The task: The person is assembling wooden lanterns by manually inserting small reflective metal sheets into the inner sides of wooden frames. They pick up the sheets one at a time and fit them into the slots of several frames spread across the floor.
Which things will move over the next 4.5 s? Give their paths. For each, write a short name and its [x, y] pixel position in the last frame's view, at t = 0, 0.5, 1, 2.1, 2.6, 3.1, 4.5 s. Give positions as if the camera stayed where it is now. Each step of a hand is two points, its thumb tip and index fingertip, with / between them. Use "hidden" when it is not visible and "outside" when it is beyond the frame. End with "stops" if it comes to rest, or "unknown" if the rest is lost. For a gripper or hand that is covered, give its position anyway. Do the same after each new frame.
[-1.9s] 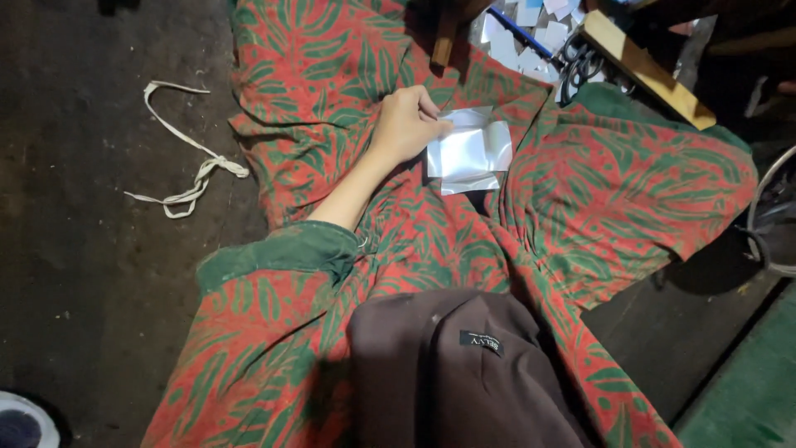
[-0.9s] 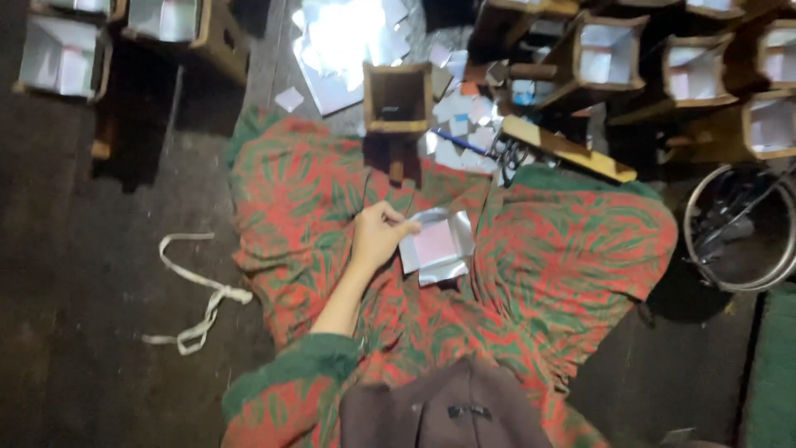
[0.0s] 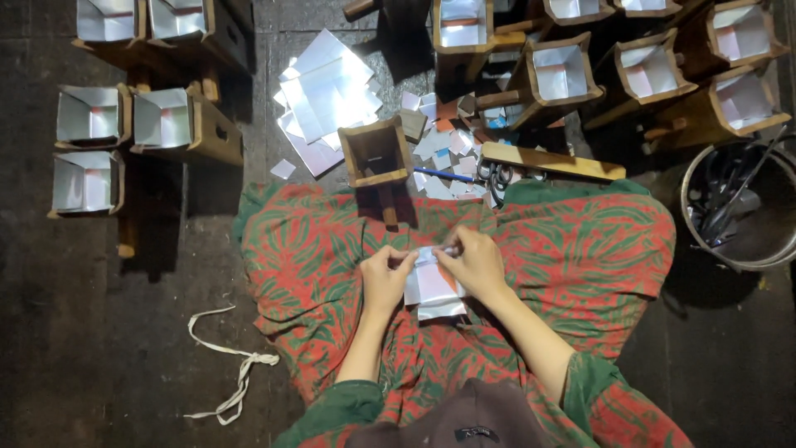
folded reflective metal sheet: [434, 283] [438, 286] [437, 286] [439, 257] [440, 251] [441, 263] [434, 260]
left hand: [417, 257]/[407, 257] [416, 260]/[407, 262] [419, 263]/[406, 260] [412, 253]/[401, 239] [416, 245]/[413, 252] [426, 245]/[418, 234] [414, 229]/[407, 232]
right hand: [437, 255]/[451, 250] [447, 257]/[448, 248] [434, 261]/[448, 246] [454, 246]/[459, 226] [445, 230]/[446, 212] [436, 244]/[446, 220] [442, 224]/[447, 218]

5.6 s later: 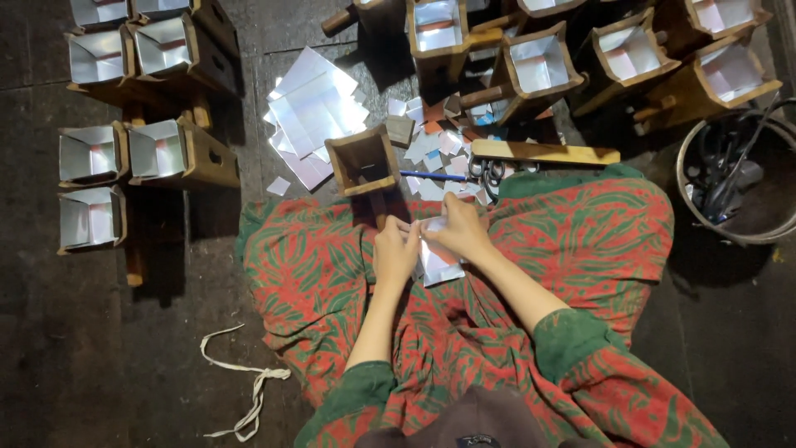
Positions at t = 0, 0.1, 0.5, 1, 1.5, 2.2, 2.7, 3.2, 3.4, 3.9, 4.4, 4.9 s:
folded reflective metal sheet: [438, 255] [437, 251] [435, 254] [438, 251] [441, 243] [433, 219] [440, 248] [438, 252] [433, 252] [430, 252] [426, 247] [428, 245]
left hand: [418, 220]/[408, 228] [419, 220]/[409, 227] [418, 226]/[407, 228] [428, 235]/[413, 231] [417, 223]/[407, 227] [399, 217]/[395, 222] [415, 229]/[411, 226] [420, 234]/[413, 225] [419, 232]/[413, 225] [410, 232]/[401, 227] [402, 223]/[396, 228] [405, 221]/[397, 227]
right hand: [424, 233]/[446, 215] [421, 233]/[445, 215] [417, 226]/[446, 214] [433, 219]/[447, 214] [442, 216]/[444, 197] [450, 206]/[458, 196] [438, 227]/[438, 210] [432, 233]/[443, 217] [430, 229]/[444, 219] [417, 221]/[443, 212] [425, 214]/[436, 206] [438, 224]/[440, 213]

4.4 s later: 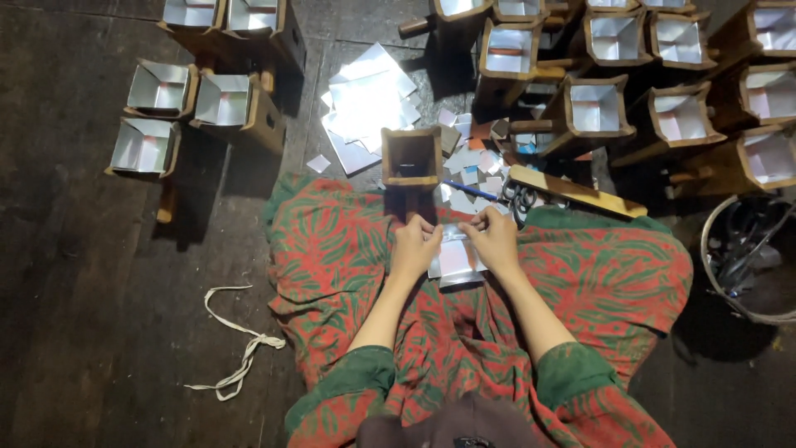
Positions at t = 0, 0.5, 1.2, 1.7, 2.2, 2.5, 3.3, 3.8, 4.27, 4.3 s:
folded reflective metal sheet: [455, 255] [457, 254] [455, 256] [455, 259] [460, 257] [460, 256] [463, 257] [447, 250] [442, 220] [443, 226]
left hand: [439, 227]/[430, 230] [441, 225]/[431, 230] [442, 227]/[430, 231] [444, 229]/[431, 229] [446, 236]/[432, 232] [443, 230]/[432, 233] [445, 227]/[436, 231] [417, 215]/[407, 238] [438, 238]/[432, 219] [440, 243]/[437, 228]
right hand: [461, 223]/[474, 219] [471, 236]/[476, 226] [445, 239]/[473, 229] [442, 237]/[470, 229] [461, 225]/[477, 224] [470, 228]/[474, 224] [475, 235]/[481, 223] [472, 215]/[468, 221] [488, 211]/[484, 214] [491, 215]/[486, 216]

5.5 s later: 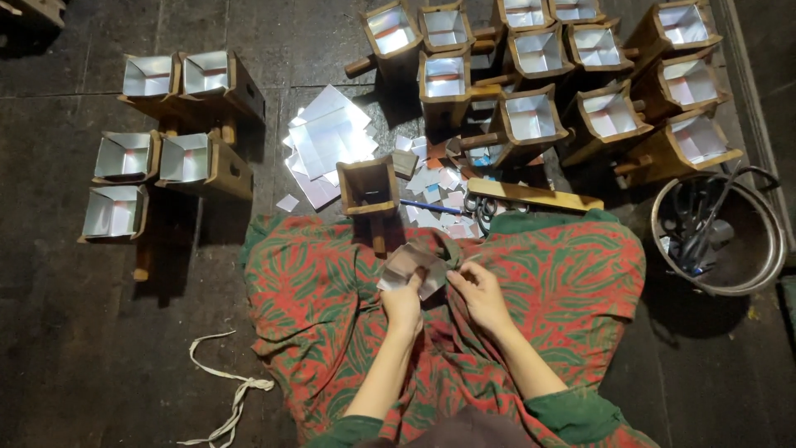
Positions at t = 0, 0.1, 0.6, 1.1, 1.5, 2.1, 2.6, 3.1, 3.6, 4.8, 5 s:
folded reflective metal sheet: [413, 271] [409, 269] [414, 258] [363, 245] [421, 285] [412, 275] [408, 274] [423, 288] [414, 289] [415, 285] [366, 250]
left hand: [425, 267]/[404, 261] [424, 266]/[402, 261] [429, 263]/[402, 262] [377, 261]/[364, 250] [415, 290]/[406, 280] [420, 272]/[404, 273] [411, 280]/[400, 275] [407, 275]/[407, 270] [402, 285]/[398, 281] [416, 289]/[409, 277] [363, 269]/[366, 254]
right hand: [453, 272]/[458, 278] [446, 272]/[453, 287] [482, 269]/[479, 285] [474, 294]/[480, 315] [459, 276]/[459, 280] [444, 288]/[450, 302] [450, 288]/[454, 279] [444, 305]/[453, 314] [462, 287]/[456, 291] [446, 301]/[453, 312] [469, 339]/[474, 314]

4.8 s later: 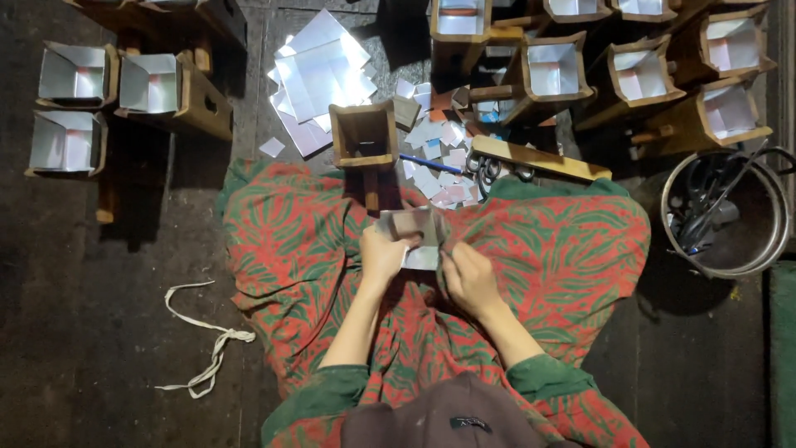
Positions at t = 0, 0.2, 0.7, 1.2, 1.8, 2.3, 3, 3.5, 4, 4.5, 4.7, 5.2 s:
folded reflective metal sheet: [414, 236] [364, 196] [417, 241] [398, 249] [400, 195] [405, 157] [404, 153] [401, 155] [399, 161] [401, 173] [399, 186] [404, 194]
wooden lantern frame: [366, 146] [366, 146] [366, 146] [366, 146] [366, 146] [366, 146] [366, 146] [366, 146] [366, 146] [366, 146] [366, 146] [401, 212]
left hand: [415, 241]/[408, 228] [361, 216]/[365, 200] [387, 237]/[403, 223] [398, 249]/[387, 222] [371, 161]/[358, 153] [372, 156]/[367, 154] [374, 160]/[368, 152] [370, 159]/[363, 151] [378, 163]/[371, 159] [378, 173]/[372, 169] [378, 185]/[372, 181] [393, 191]/[369, 160]
right hand: [446, 255]/[452, 267] [466, 295]/[472, 270] [448, 250]/[461, 267] [478, 220]/[488, 213] [439, 168]/[434, 165] [442, 138]/[437, 145] [442, 138]/[439, 142] [439, 139]/[438, 142] [425, 145]/[427, 149] [422, 168]/[431, 162] [420, 178]/[426, 174] [398, 179]/[433, 157]

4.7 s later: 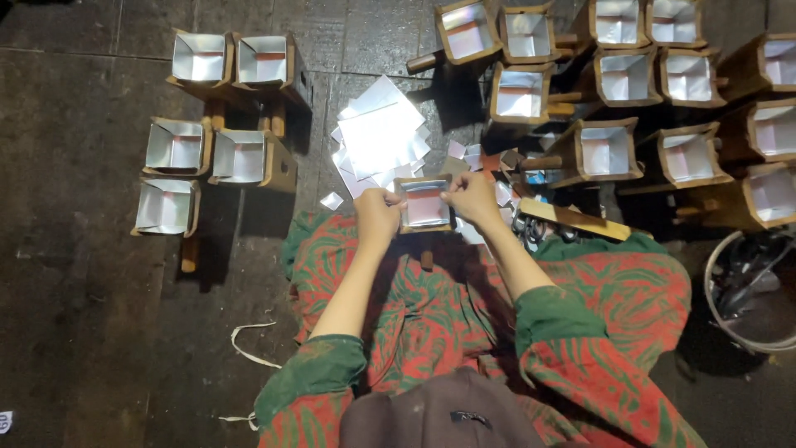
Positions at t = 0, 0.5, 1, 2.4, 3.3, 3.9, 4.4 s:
folded reflective metal sheet: [424, 204] [428, 212] [434, 210] [435, 230] [422, 203] [420, 204] [415, 211]
wooden lantern frame: [424, 214] [430, 221] [436, 217] [435, 236] [422, 209] [420, 211] [417, 218]
left hand: [405, 204]/[399, 199] [418, 208]/[396, 178] [422, 207]/[410, 185] [427, 203]/[414, 198] [432, 225]/[394, 194] [417, 225]/[390, 203] [406, 221]/[383, 202]
right hand: [444, 197]/[451, 194] [424, 199]/[458, 179] [435, 198]/[459, 177] [429, 213]/[444, 193] [428, 213]/[440, 183] [433, 218]/[442, 184] [428, 208]/[440, 184]

